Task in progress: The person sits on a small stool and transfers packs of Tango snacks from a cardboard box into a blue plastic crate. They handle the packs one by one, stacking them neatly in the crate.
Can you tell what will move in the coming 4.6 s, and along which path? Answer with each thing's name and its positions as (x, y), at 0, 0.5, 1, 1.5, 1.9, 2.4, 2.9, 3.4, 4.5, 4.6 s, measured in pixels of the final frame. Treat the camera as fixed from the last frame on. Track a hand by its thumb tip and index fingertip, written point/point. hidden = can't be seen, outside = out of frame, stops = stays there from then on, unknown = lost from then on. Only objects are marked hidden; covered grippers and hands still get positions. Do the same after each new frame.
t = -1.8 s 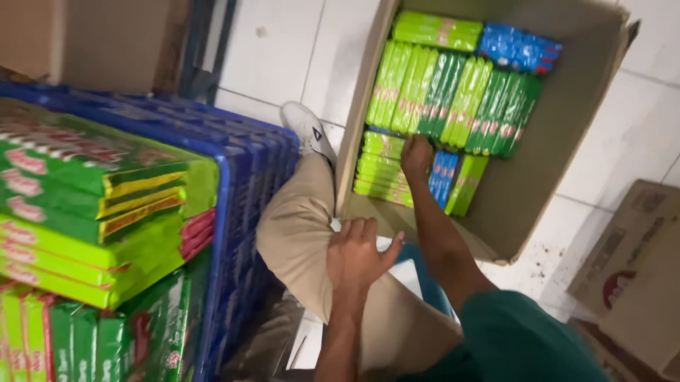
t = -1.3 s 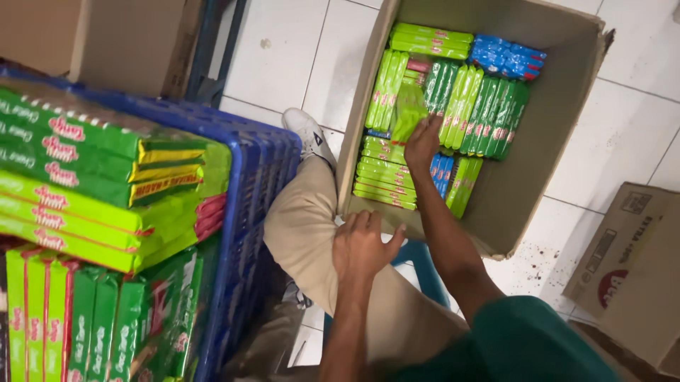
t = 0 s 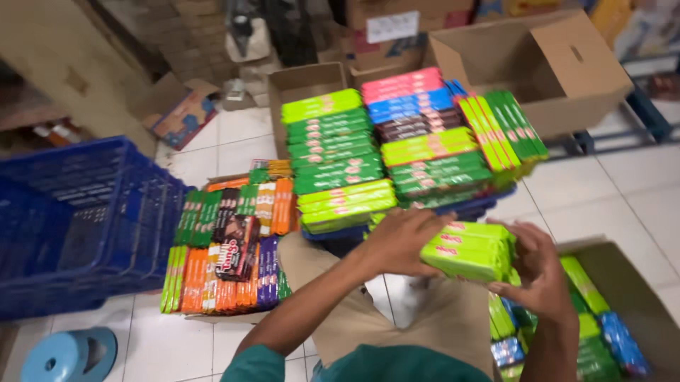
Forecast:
lime green wafer pack bundle: (465, 250) (337, 84) (335, 90) (330, 74) stops
lime green wafer pack bundle: (538, 280) (538, 280) (538, 280) (538, 280) (538, 280) (538, 280) (548, 282) (549, 288) (343, 94) (339, 96)
left hand: (446, 273)/(452, 216) (350, 109)/(341, 59) (348, 113)/(343, 71) (430, 145)/(436, 110) (518, 291)/(524, 282) (509, 294)/(507, 276) (550, 290)/(529, 275) (521, 288)/(515, 269) (346, 122)/(345, 79) (342, 119)/(342, 81)
right hand: (492, 290)/(515, 225) (446, 271)/(465, 247) (445, 268)/(467, 247) (448, 260)/(464, 244) (492, 290)/(502, 286) (512, 292)/(524, 292) (524, 271)/(544, 284) (548, 296)/(553, 301) (437, 264)/(453, 243) (437, 265)/(453, 243)

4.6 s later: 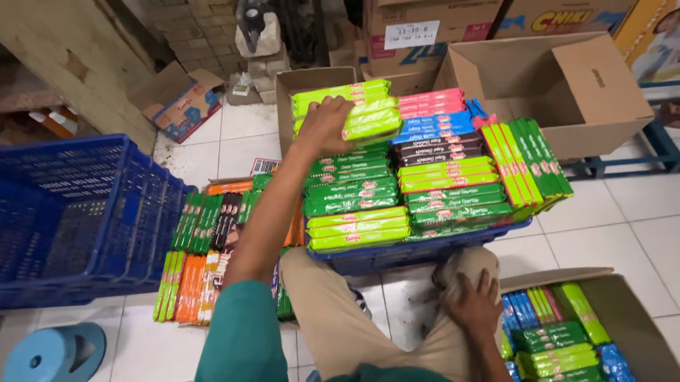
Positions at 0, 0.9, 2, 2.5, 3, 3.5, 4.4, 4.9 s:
lime green wafer pack bundle: (351, 122) (342, 126) hidden hidden hidden (341, 102) stops
dark green wafer pack bundle: (548, 336) (548, 336) (548, 336) (562, 339) (544, 320) (515, 301) (356, 137) (349, 136)
left hand: (353, 146)/(354, 105) (355, 154)/(350, 110) (503, 348)/(508, 332) (541, 341)/(534, 330) (532, 334)/(536, 317) (524, 294)/(508, 267) (359, 159)/(369, 114) (357, 157)/(359, 118)
right hand: (442, 297)/(460, 273) (443, 296)/(459, 275) (507, 354)/(517, 361) (535, 326)/(565, 352) (545, 325)/(545, 330) (499, 331)/(533, 309) (452, 291)/(469, 264) (450, 290)/(468, 263)

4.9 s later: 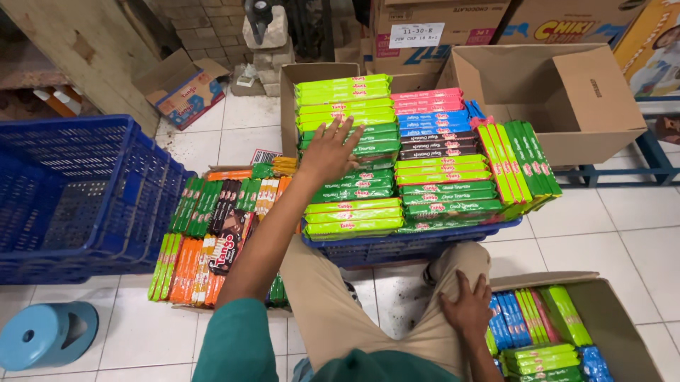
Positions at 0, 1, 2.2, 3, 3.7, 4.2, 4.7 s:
dark green wafer pack bundle: (353, 143) (351, 126) stops
lime green wafer pack bundle: (542, 358) (542, 358) (554, 356) (501, 321) (381, 165) (355, 160) (351, 161)
left hand: (359, 164)/(363, 126) (489, 347)/(495, 337) (532, 347)/(515, 324) (492, 281)/(492, 281) (379, 192)/(390, 150) (359, 178)/(370, 145) (372, 188)/(384, 153)
right hand: (441, 295)/(460, 270) (506, 363)/(509, 364) (528, 344)/(565, 356) (504, 343)/(532, 336) (437, 287)/(457, 267) (442, 287)/(455, 272) (444, 289)/(455, 274)

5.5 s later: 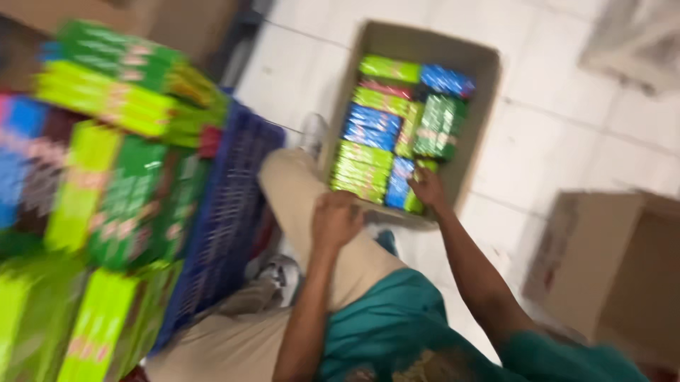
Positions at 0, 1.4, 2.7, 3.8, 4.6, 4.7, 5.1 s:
dark green wafer pack bundle: (431, 125) (392, 133) (42, 317) (10, 347) outside outside outside
left hand: (363, 211)/(356, 197) (370, 198)/(349, 180) (78, 348)/(3, 342) outside outside outside outside
right hand: (409, 179)/(416, 171) (403, 138)/(407, 125) (279, 230)/(261, 209) (281, 239)/(261, 220) (288, 225)/(271, 202) stops

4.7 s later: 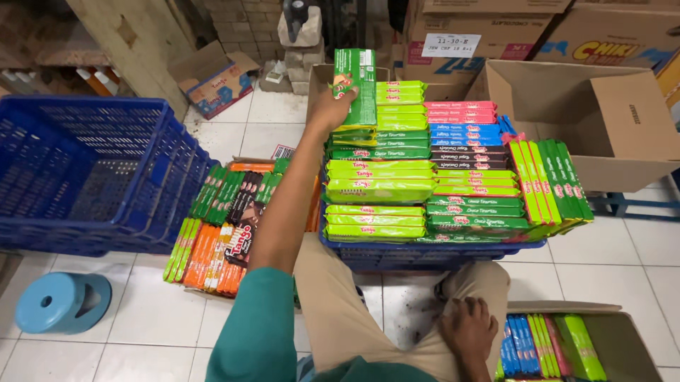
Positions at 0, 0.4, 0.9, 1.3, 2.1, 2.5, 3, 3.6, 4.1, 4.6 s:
dark green wafer pack bundle: hidden hidden hidden hidden outside outside outside (522, 274) (551, 70) (483, 75)
left hand: (355, 88)/(354, 87) (378, 103)/(333, 69) (410, 128)/(391, 94) (493, 348)/(497, 342) (524, 370)/(516, 347) (535, 371)/(525, 349) (525, 358)/(519, 340) (515, 288)/(500, 240) (518, 105)/(530, 49) (464, 98)/(467, 67)
right hand: (442, 319)/(454, 299) (439, 318)/(452, 298) (448, 311)/(457, 295) (491, 362)/(503, 360) outside outside outside (507, 312)/(515, 288) (466, 279)/(500, 262) (464, 277)/(500, 265)

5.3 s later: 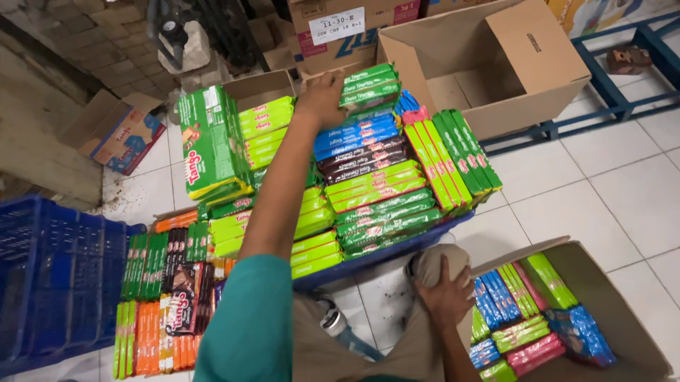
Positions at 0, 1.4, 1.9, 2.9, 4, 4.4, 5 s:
dark green wafer pack bundle: (359, 91) hidden hidden (328, 83) stops
lime green wafer pack bundle: (550, 280) (550, 280) (534, 288) (474, 285) (353, 113) (347, 111) (340, 111)
left hand: (350, 112)/(345, 71) (482, 357)/(474, 323) (478, 358)/(479, 320) (458, 322)/(463, 258) (362, 134)/(360, 91) (357, 130)/(349, 89) (370, 131)/(361, 92)
right hand: (413, 279)/(446, 256) (524, 304)/(544, 294) (533, 286)/(544, 277) (464, 310)/(492, 289) (400, 296)/(426, 266) (399, 293)/(427, 265) (394, 290)/(422, 262)

